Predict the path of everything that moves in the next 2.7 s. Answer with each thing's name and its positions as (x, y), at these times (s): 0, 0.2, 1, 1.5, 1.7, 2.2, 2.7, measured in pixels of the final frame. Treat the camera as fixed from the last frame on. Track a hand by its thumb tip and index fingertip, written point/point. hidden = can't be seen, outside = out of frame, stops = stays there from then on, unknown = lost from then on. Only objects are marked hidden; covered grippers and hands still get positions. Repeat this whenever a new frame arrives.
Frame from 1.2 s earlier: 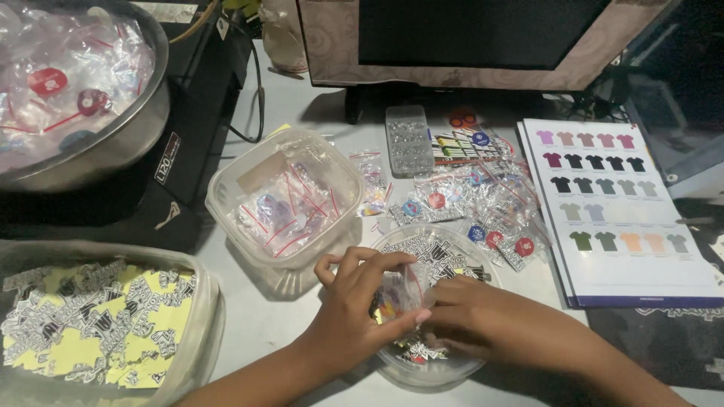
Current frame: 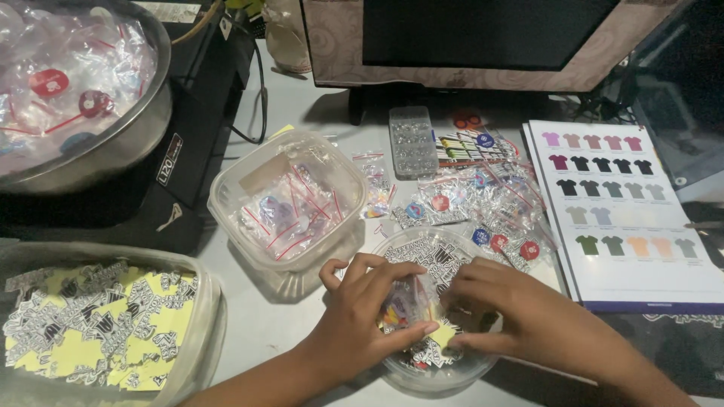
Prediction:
small yellow-backed sticker: (442, 333) (441, 340) (420, 299) (420, 299) (422, 303) (433, 301) (420, 295)
right hand: (446, 346)/(445, 314) (444, 366)/(442, 326) (428, 361)/(423, 345) (429, 342)/(434, 336) (443, 295)/(444, 297) (441, 299)/(451, 302) (432, 328)/(429, 309)

